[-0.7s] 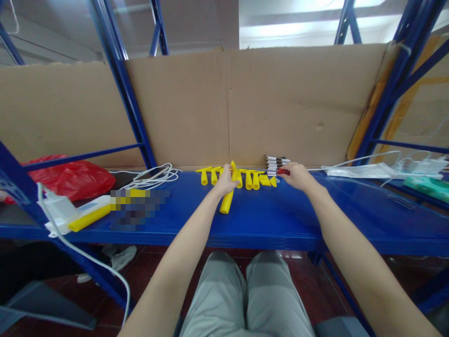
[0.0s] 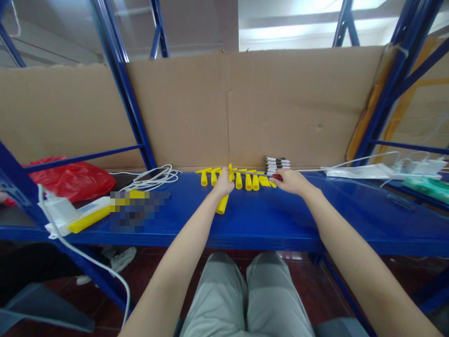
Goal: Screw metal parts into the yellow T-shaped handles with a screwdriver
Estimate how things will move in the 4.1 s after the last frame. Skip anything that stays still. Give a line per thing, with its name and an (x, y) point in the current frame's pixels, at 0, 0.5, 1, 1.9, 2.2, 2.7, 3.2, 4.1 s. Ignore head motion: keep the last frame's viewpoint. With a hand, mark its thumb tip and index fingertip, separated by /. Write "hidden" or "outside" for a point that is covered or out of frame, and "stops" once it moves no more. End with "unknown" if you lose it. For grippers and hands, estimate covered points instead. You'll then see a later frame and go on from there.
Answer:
right hand: (272, 179)/(275, 180) (274, 181)/(276, 179) (271, 182)/(274, 185) (268, 188)/(272, 186) (268, 188)/(274, 189) (270, 189)/(273, 191) (272, 190)/(273, 190) (271, 190)/(276, 188)

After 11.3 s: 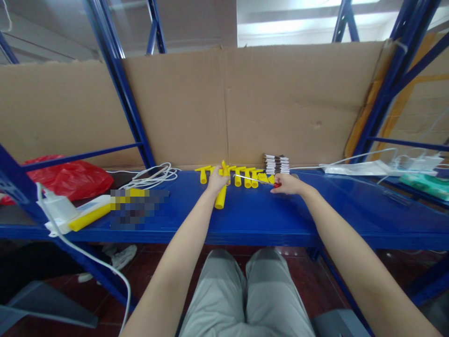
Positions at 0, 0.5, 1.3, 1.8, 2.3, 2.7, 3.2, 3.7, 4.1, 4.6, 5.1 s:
yellow T-shaped handle: (222, 188) (223, 188) (223, 189) (223, 189) (223, 189) (224, 189) (225, 190) (226, 189) (232, 191) (235, 192) (235, 193)
left hand: (229, 179)/(226, 169) (236, 175)/(227, 167) (235, 177)/(228, 168) (237, 176)/(228, 168) (234, 178)/(228, 168) (236, 177)/(228, 168) (235, 179)/(229, 168) (236, 179)/(231, 168) (244, 183)/(240, 171) (248, 183)/(244, 171) (250, 186)/(247, 174)
right hand: (272, 191)/(277, 185) (270, 194)/(276, 186) (270, 194)/(276, 185) (269, 194)/(275, 186) (270, 194)/(275, 186) (271, 198)/(275, 193) (269, 195)/(269, 191) (266, 190)/(267, 186) (249, 184)/(246, 182) (248, 182)/(243, 183) (250, 184)/(245, 186)

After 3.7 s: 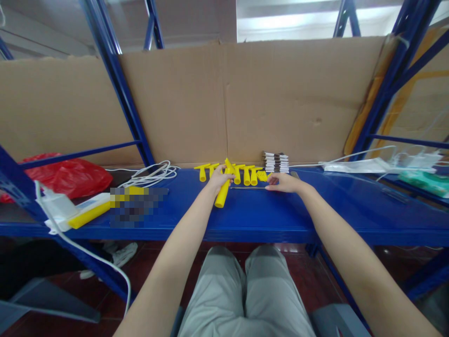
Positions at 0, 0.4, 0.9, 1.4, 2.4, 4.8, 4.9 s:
yellow T-shaped handle: (225, 187) (231, 189) (234, 189) (234, 191) (235, 190) (273, 180) (273, 180)
left hand: (235, 177)/(230, 166) (243, 181)/(239, 169) (247, 181)/(243, 169) (249, 184)/(247, 171) (250, 184)/(247, 171) (280, 173)/(286, 171) (280, 173)/(286, 171)
right hand: (265, 187)/(266, 184) (248, 182)/(245, 179) (248, 180)/(242, 181) (249, 181)/(245, 183) (257, 177)/(255, 179) (289, 170)/(290, 171) (289, 170)/(290, 171)

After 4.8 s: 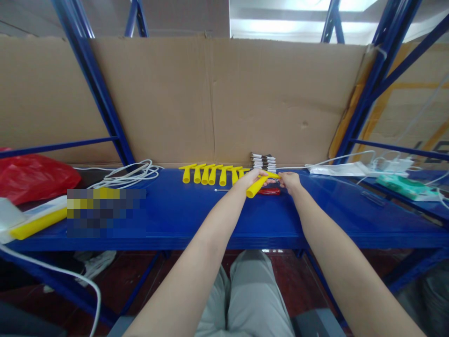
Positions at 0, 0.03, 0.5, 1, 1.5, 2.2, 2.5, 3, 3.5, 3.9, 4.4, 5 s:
yellow T-shaped handle: (260, 183) (260, 183) (224, 172) (214, 178) (222, 183) stops
flat metal blade: hidden hidden hidden hidden hidden (255, 175) (285, 174) (283, 179) stops
left hand: (267, 175)/(274, 174) (267, 175)/(274, 174) (236, 164)/(236, 151) (223, 178)/(232, 164) (228, 184)/(242, 179) (229, 183)/(241, 178) (229, 183)/(242, 177) stops
right hand: (276, 172)/(277, 174) (276, 172)/(277, 174) (265, 178)/(265, 186) (263, 182)/(263, 184) (264, 178)/(262, 182) (255, 174)/(256, 177) (282, 173)/(283, 179) (284, 177)/(286, 180) (282, 177)/(286, 181) (282, 177)/(286, 182) (285, 175)/(287, 175) (251, 177)/(241, 170)

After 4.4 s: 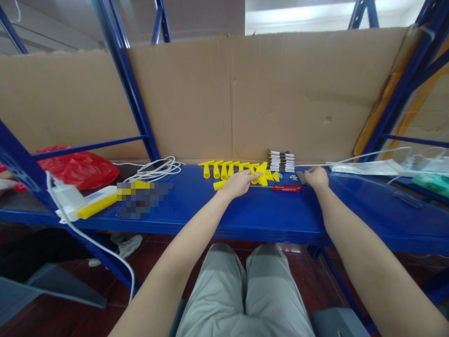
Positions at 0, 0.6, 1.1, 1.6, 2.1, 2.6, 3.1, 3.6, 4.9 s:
small yellow plastic clamp plate: (262, 172) (262, 172) (265, 173) (266, 170) (284, 170) (277, 175) (275, 174) (274, 175) hidden
right hand: (304, 172)/(305, 172) (269, 173)/(259, 167) (271, 171)/(260, 168) (274, 168)/(266, 169) (285, 171)/(282, 170) (279, 177)/(274, 175) (276, 175)/(271, 174) (275, 178)/(273, 177) (258, 176)/(256, 173)

